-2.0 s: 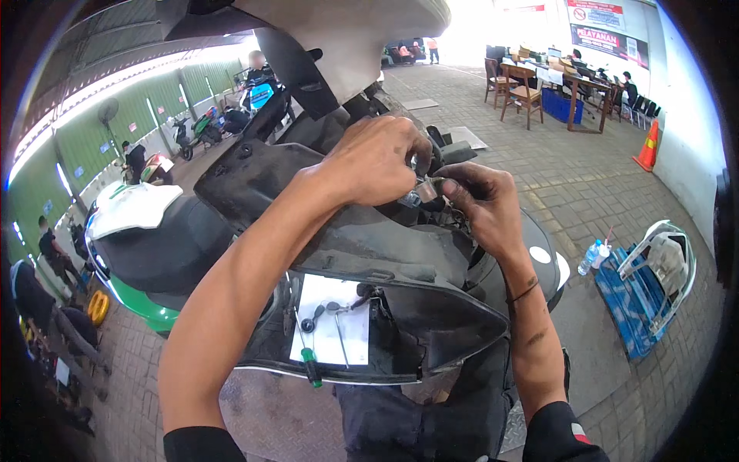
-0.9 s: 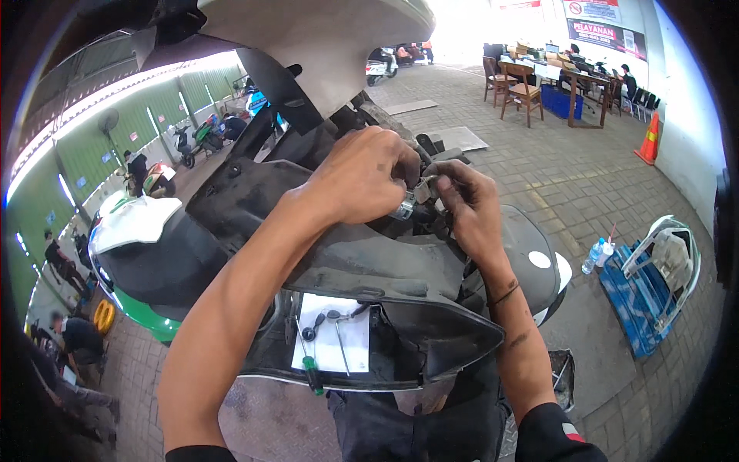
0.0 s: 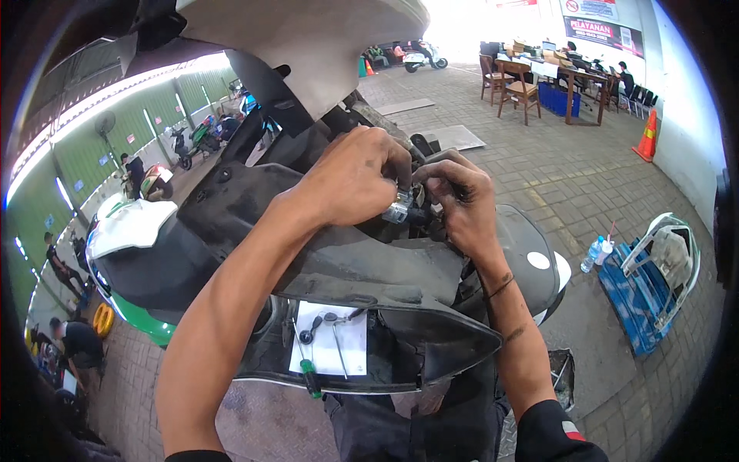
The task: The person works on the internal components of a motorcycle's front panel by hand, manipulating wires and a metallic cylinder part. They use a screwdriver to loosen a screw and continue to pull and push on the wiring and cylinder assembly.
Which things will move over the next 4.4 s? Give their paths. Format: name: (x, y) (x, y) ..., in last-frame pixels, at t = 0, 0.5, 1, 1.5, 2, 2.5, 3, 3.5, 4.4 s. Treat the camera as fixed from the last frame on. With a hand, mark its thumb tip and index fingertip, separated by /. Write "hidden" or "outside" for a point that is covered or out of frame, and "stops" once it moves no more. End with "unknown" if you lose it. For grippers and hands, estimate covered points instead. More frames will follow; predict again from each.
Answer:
right hand: (432, 181)/(420, 172) (427, 185)/(417, 175) (426, 184)/(413, 179) (426, 183)/(416, 177) (425, 182)/(420, 178) (412, 221)/(423, 179) (429, 193)/(425, 171) (427, 193)/(425, 177) (419, 197)/(411, 171)

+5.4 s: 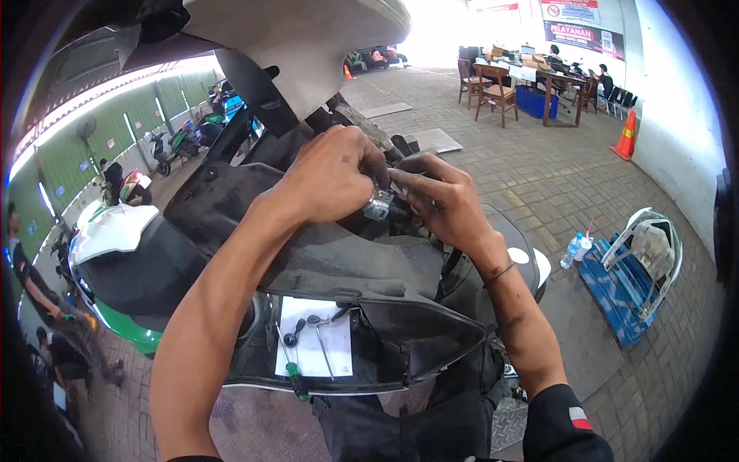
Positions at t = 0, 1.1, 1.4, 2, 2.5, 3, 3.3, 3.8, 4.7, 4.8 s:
small translucent wire connector with green-yellow wires: (394, 191) (393, 191) (397, 202) (401, 200) (399, 205) (395, 205) stops
left hand: (356, 186)/(377, 173) (360, 181)/(375, 170) (366, 183)/(381, 175) (371, 189)/(389, 178) (367, 190)/(388, 178) (362, 187)/(382, 176) (362, 190)/(380, 181) (363, 199)/(373, 187) stops
right hand: (409, 196)/(389, 172) (418, 200)/(395, 177) (419, 204)/(394, 183) (419, 190)/(412, 188) (421, 200)/(411, 191) (414, 198)/(406, 195) (414, 195)/(403, 193) (387, 223)/(400, 192) (394, 219)/(403, 189) (397, 222)/(402, 192)

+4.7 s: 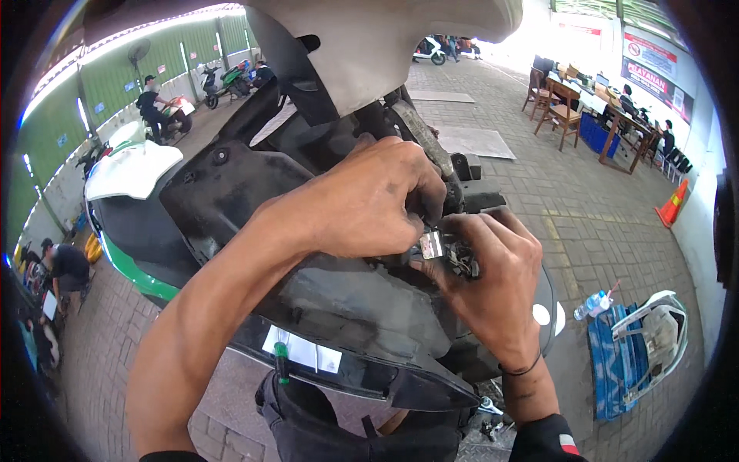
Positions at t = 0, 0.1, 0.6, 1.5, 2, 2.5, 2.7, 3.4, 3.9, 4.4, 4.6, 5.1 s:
left hand: (409, 227)/(420, 215) (409, 227)/(420, 214) (413, 222)/(422, 210) (410, 225)/(412, 207) (394, 231)/(423, 220) (397, 231)/(428, 217) (397, 228)/(430, 215) (403, 229)/(428, 210) (406, 222)/(417, 199) (415, 230)/(396, 226) (412, 226)/(386, 227) (410, 217)/(378, 224)
right hand: (432, 256)/(453, 226) (434, 258)/(450, 228) (429, 258)/(446, 229) (441, 258)/(464, 252) (440, 259)/(466, 250) (444, 253)/(463, 250) (444, 252)/(463, 249) (451, 245)/(468, 249) (449, 237)/(446, 223) (446, 233)/(446, 222) (443, 230)/(445, 219) (440, 232)/(442, 219)

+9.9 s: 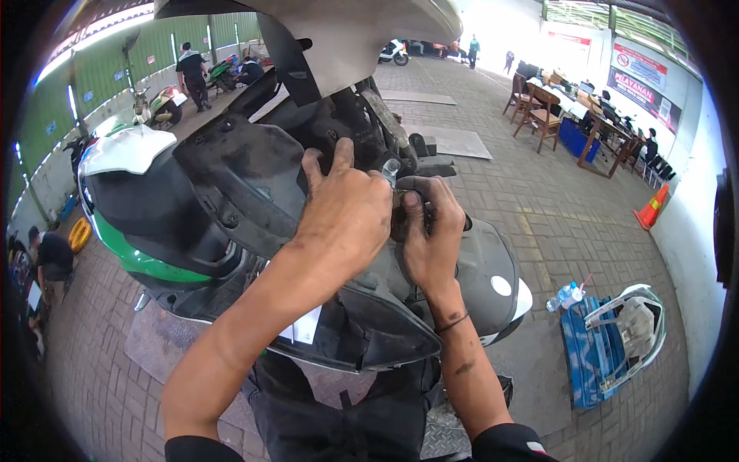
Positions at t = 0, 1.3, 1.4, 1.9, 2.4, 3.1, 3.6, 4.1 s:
small translucent wire connector with green-yellow wires: (397, 200) (389, 192) (391, 185) (394, 186) (386, 186) (393, 185) (395, 191) (389, 189)
left hand: (376, 197)/(365, 195) (369, 152)/(356, 164) (374, 156)/(361, 163) (390, 168)/(377, 156) (384, 164)/(369, 160) (395, 166)/(378, 179) (399, 170)/(379, 171) (388, 167)/(369, 160)
right hand: (409, 193)/(409, 184) (389, 209)/(404, 187) (384, 205)/(405, 187) (392, 205)/(408, 199) (390, 205)/(397, 185) (393, 209)/(402, 190) (400, 216)/(402, 193) (391, 214)/(402, 186)

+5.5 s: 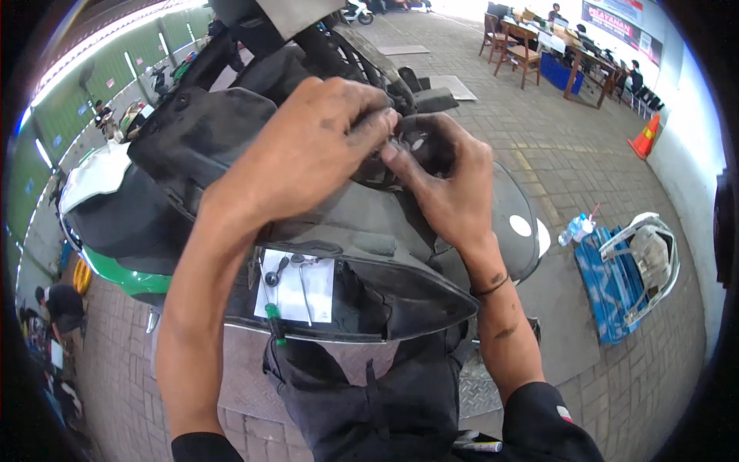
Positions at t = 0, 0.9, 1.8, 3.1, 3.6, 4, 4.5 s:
small translucent wire connector with green-yellow wires: (393, 133) (398, 131) hidden (368, 124) (359, 137) (363, 145) (372, 126)
left hand: (394, 124)/(378, 108) (385, 128)/(381, 107) (363, 116)/(373, 114) (346, 138)/(332, 141) (347, 162)/(322, 156) (337, 180)/(321, 165) (352, 154)/(330, 148)
right hand: (390, 154)/(403, 130) (391, 143)/(414, 123) (430, 141)/(430, 117) (393, 189)/(389, 159) (388, 191)/(388, 159) (382, 174)/(395, 132) (395, 121)/(399, 121)

